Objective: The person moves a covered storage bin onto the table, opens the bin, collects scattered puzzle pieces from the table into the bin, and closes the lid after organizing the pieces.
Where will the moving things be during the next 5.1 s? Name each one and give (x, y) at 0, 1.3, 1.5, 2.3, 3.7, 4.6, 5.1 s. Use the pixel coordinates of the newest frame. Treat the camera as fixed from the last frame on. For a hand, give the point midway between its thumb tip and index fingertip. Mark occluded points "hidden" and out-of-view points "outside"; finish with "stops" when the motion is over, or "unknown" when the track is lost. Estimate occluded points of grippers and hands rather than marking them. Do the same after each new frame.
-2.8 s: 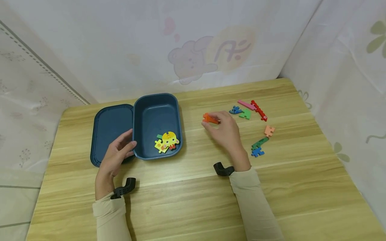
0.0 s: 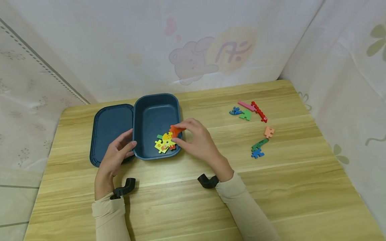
long orange puzzle piece: (176, 131) (167, 138) (167, 139) (152, 146) stops
right hand: (180, 135) (171, 142) (171, 142) (174, 140) (192, 126) (207, 122) (216, 128)

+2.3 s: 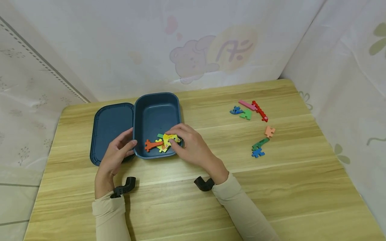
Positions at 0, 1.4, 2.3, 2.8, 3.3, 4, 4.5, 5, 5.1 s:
right hand: (175, 139) (192, 125) (207, 121) (217, 127) (235, 134) (253, 143) (260, 147) (267, 145) (267, 146)

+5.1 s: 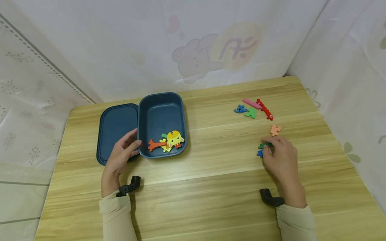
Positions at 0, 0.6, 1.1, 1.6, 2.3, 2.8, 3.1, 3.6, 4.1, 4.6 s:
long dark green puzzle piece: (263, 145) (264, 146) (262, 143) (264, 142) (263, 137) (252, 129) (245, 124) (237, 119) (230, 116) (223, 115)
right hand: (272, 145) (272, 145) (269, 142) (268, 142) (267, 135) (257, 126) (250, 122) (241, 119) (235, 118) (228, 116)

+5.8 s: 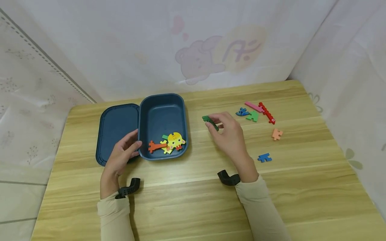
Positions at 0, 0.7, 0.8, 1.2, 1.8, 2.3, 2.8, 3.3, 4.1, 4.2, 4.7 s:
long dark green puzzle piece: (210, 122) (199, 127) (196, 128) (191, 131) (181, 137) (175, 140) (172, 144) (171, 145) (163, 155) stops
right hand: (213, 122) (201, 127) (199, 128) (193, 131) (184, 139) (181, 142) (177, 146) (176, 148) (177, 146) (180, 144) (193, 133)

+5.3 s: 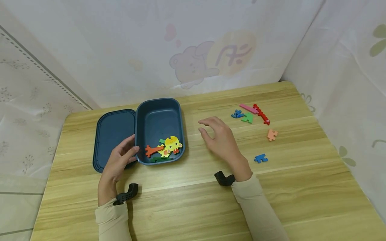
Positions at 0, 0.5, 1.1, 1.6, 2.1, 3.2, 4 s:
right hand: (206, 126) (214, 123) (217, 122) (219, 120) (224, 116) (240, 109) (245, 109)

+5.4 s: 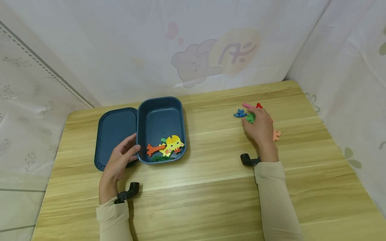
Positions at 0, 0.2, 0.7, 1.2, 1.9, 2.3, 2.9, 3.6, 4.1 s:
light green puzzle piece: (250, 118) (251, 118) (252, 120) (253, 119) (252, 119) (251, 117) (249, 115) (237, 112) (232, 114)
right hand: (253, 114) (254, 115) (256, 118) (256, 117) (257, 118) (255, 116) (252, 113) (240, 112) (236, 113)

